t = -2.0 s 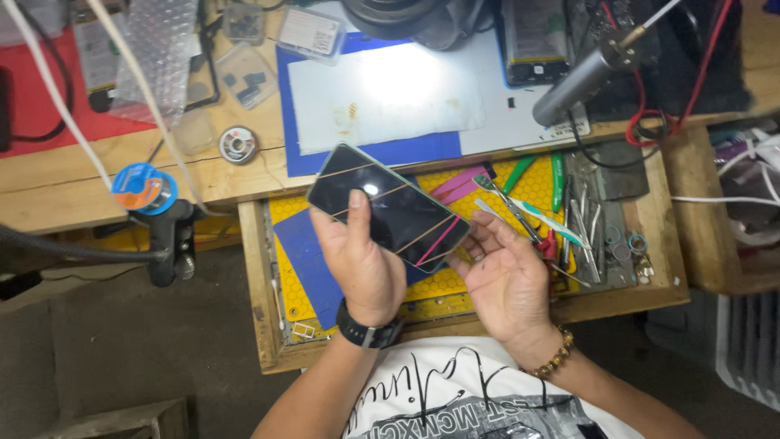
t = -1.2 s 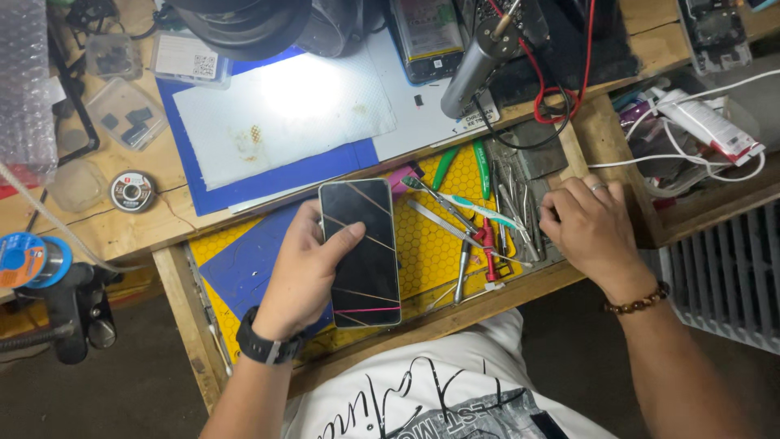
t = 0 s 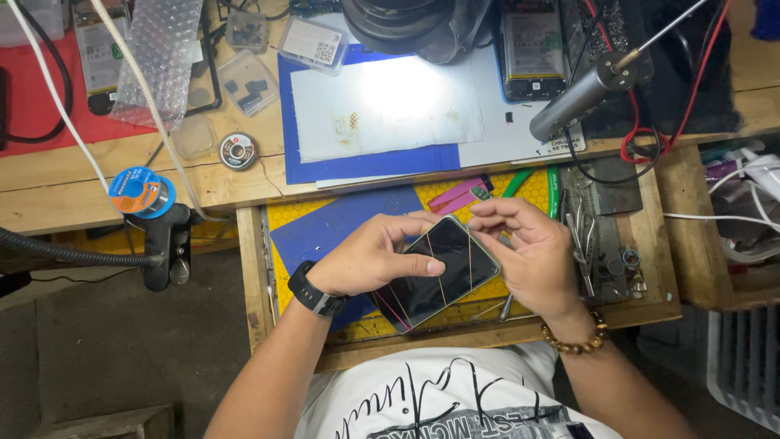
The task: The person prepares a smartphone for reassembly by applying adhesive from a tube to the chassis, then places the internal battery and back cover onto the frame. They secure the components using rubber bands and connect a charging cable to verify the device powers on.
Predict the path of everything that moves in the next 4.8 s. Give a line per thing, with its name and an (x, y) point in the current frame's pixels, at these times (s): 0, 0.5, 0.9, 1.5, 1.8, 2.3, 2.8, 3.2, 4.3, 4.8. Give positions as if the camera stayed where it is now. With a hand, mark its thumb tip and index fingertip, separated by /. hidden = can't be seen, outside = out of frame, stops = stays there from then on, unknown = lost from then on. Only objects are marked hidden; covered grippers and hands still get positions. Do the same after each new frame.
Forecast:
mint green smartphone: (436, 273) (437, 267) (441, 290) (422, 290) (420, 279) (420, 281) (411, 273) (423, 266) (434, 242) (438, 247)
light blue rubber band: (478, 223) (502, 231) (521, 238) (552, 248) (505, 244) (468, 265) (445, 251) (461, 226) (473, 196) (454, 192)
pale pink rubber band: hidden hidden hidden hidden hidden hidden hidden hidden (626, 252) (479, 265)
left hand: (440, 270)/(458, 242) (445, 264)/(459, 236) (446, 282)/(466, 260) (431, 289)/(452, 268) (433, 277)/(447, 255) (441, 289)/(446, 265) (431, 272)/(437, 247) (436, 260)/(436, 238) (426, 246)/(428, 231) (428, 246)/(433, 231)
right hand: (476, 237)/(478, 209) (474, 237)/(482, 212) (481, 243)/(475, 229) (518, 246)/(511, 240) (511, 255)/(490, 218) (470, 275)/(468, 236) (494, 256)/(492, 226) (475, 245)/(464, 229) (619, 261)/(629, 255) (492, 262)/(490, 243)

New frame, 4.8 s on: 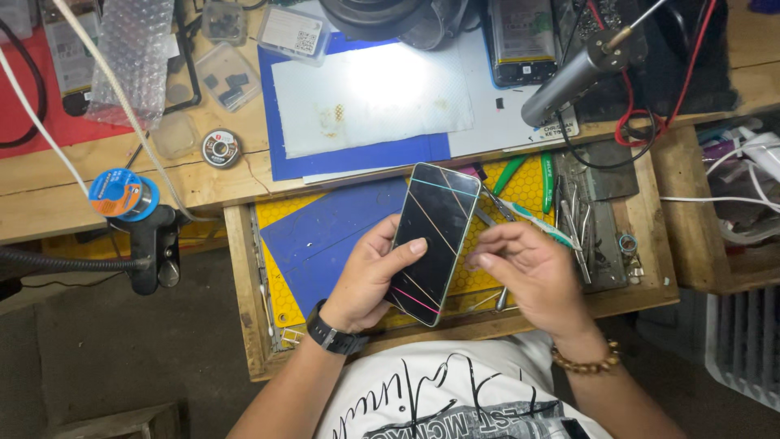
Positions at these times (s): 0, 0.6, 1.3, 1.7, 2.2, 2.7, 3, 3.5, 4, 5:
mint green smartphone: (433, 244) (435, 244) (435, 247) (420, 246) (443, 249) (405, 211) (422, 219) (430, 249) (438, 282) (441, 282)
light blue rubber band: (444, 188) (446, 188) (449, 192) (433, 188) (453, 194) (363, 174) (386, 182) (384, 223) hidden hidden
pale pink rubber band: (475, 260) hidden hidden (477, 258) (496, 241) (485, 267) (478, 258) (486, 261) (469, 268) (455, 267)
left hand: (422, 243)/(427, 227) (425, 241)/(430, 228) (427, 246)/(431, 232) (411, 245)/(426, 226) (430, 249)/(434, 234) (409, 217)/(394, 188) (428, 231)/(408, 196) (391, 249)/(411, 222) (445, 303)/(463, 245) (452, 280)/(438, 247)
right hand: (489, 256)/(486, 237) (468, 251)/(474, 234) (465, 254)/(466, 237) (513, 235)/(499, 226) (507, 250)/(513, 241) (483, 269)/(475, 236) (461, 267)/(474, 229) (477, 270)/(482, 243) (471, 286)/(467, 258) (461, 291)/(457, 233)

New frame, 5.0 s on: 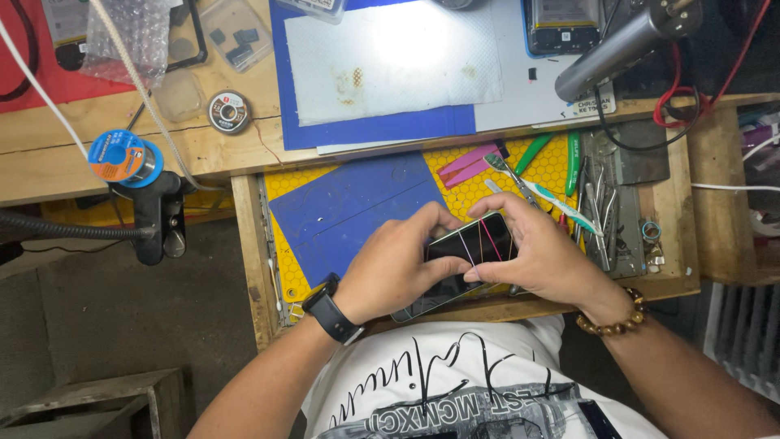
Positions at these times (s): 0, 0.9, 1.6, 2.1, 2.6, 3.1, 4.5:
mint green smartphone: (451, 266) (446, 245) (443, 250) (435, 251) (432, 253) (431, 255) (441, 241)
light blue rubber band: hidden hidden hidden hidden hidden (378, 239) (405, 214)
pale pink rubber band: (467, 250) (453, 241) (456, 250) (452, 252) (453, 254) (454, 259) (458, 253)
left hand: (464, 264)/(450, 229) (447, 232)/(425, 209) (402, 254)/(411, 238) (397, 257)/(407, 241) (402, 269)/(404, 234) (401, 272)/(386, 197) (387, 242)/(396, 215)
right hand: (470, 276)/(470, 215) (479, 268)/(501, 182) (472, 270)/(478, 247) (461, 279)/(456, 257) (464, 281)/(458, 263) (456, 296)/(449, 288) (474, 248)/(475, 223)

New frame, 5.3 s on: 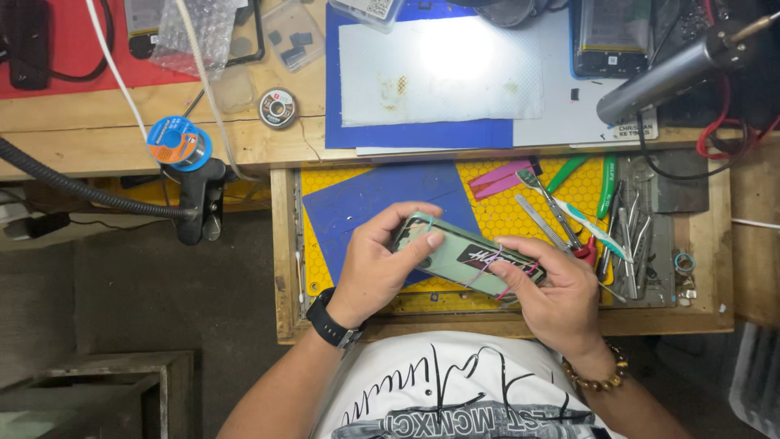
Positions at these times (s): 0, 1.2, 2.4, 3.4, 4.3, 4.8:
mint green smartphone: (467, 259) (444, 235) (494, 248) (481, 256) (491, 277) (497, 295)
light blue rubber band: (427, 228) (452, 188) (515, 205) (500, 213) (531, 251) (539, 278)
pale pink rubber band: (484, 266) (449, 262) hidden hidden (471, 293) (476, 310)
light blue rubber band: (684, 262) (686, 261) (584, 264) (509, 264) (556, 265) (543, 280)
left hand: (436, 237)/(436, 222) (434, 232)/(436, 209) (505, 264)/(513, 242) (483, 269)/(486, 266) (485, 271)/(502, 244) (497, 290)/(514, 264)
right hand: (498, 265)/(502, 241) (677, 260)/(688, 253) (596, 275)/(592, 268) (529, 286)/(512, 278) (550, 266)/(568, 199) (538, 286)/(547, 220)

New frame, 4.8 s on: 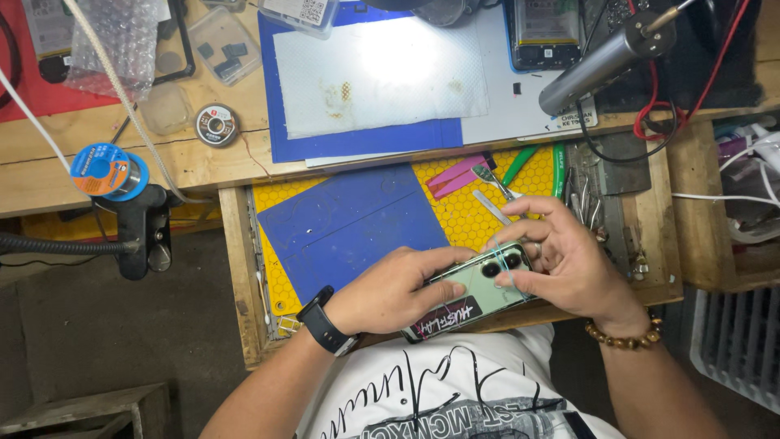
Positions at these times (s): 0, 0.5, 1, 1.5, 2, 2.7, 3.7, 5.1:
mint green smartphone: (466, 293) (469, 280) (473, 291) (457, 267) (442, 254) (442, 253) (359, 229) (337, 133)
light blue rubber band: (505, 271) (505, 254) (500, 249) (495, 245) (471, 218) (461, 214) (361, 172) (327, 73)
pale pink rubber band: (446, 310) (451, 300) (444, 293) (437, 286) (430, 273) (433, 275) (362, 250) (338, 146)
light blue rubber band: (508, 273) (497, 266) (493, 281) (459, 262) (444, 246) (441, 244) (362, 213) (334, 110)
left hand: (464, 288)/(479, 260) (462, 273)/(468, 257) (465, 297)/(466, 281) (446, 261)/(443, 237) (427, 241)/(434, 221) (425, 251)/(423, 195) (306, 221)/(381, 194) (257, 274)/(274, 254)
right hand: (505, 278)/(508, 211) (500, 283)/(513, 229) (486, 297)/(490, 217) (467, 294)/(498, 196) (480, 281)/(495, 213) (494, 236)/(483, 224) (431, 263)/(429, 234) (352, 170)/(338, 164)

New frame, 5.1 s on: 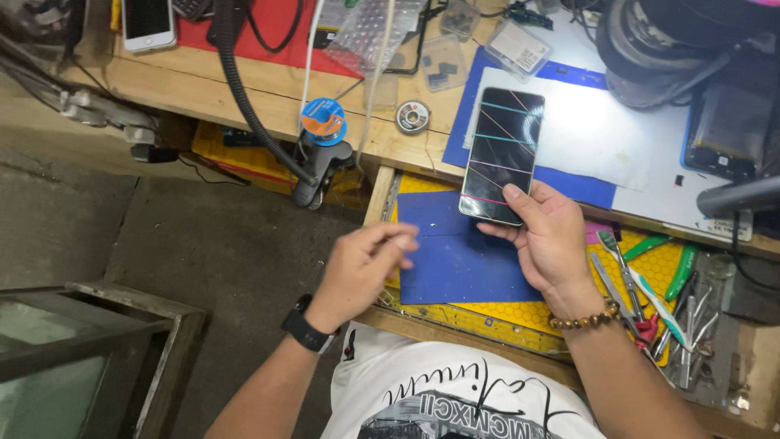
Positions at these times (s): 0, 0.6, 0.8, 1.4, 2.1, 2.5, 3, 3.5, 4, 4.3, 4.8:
clear phone case with black rim: (405, 39) (405, 39) (405, 39) (405, 39) (405, 39) (405, 39) (407, 25) (470, 71) (462, 151) (459, 144) (435, 140)
bubble wrap sheet: (374, 34) (374, 34) (374, 34) (371, 4) outside stops
left hand: (396, 235)/(408, 227) (361, 216)/(356, 204) (375, 209)/(368, 183) (392, 208)/(375, 168) (390, 203)/(375, 166) (392, 203)/(376, 165) (393, 205)/(378, 167) (400, 205)/(384, 167) (506, 223)/(468, 144) (438, 194)/(458, 157) (375, 168)/(419, 155)
right hand: (510, 189)/(496, 180) (491, 225)/(483, 207) (484, 264)/(475, 260) (404, 28)/(393, 10) outside outside (428, 11)/(434, 35) (500, 81)/(504, 96) (494, 187)/(489, 179) (494, 210)/(478, 187) (502, 232)/(490, 207)

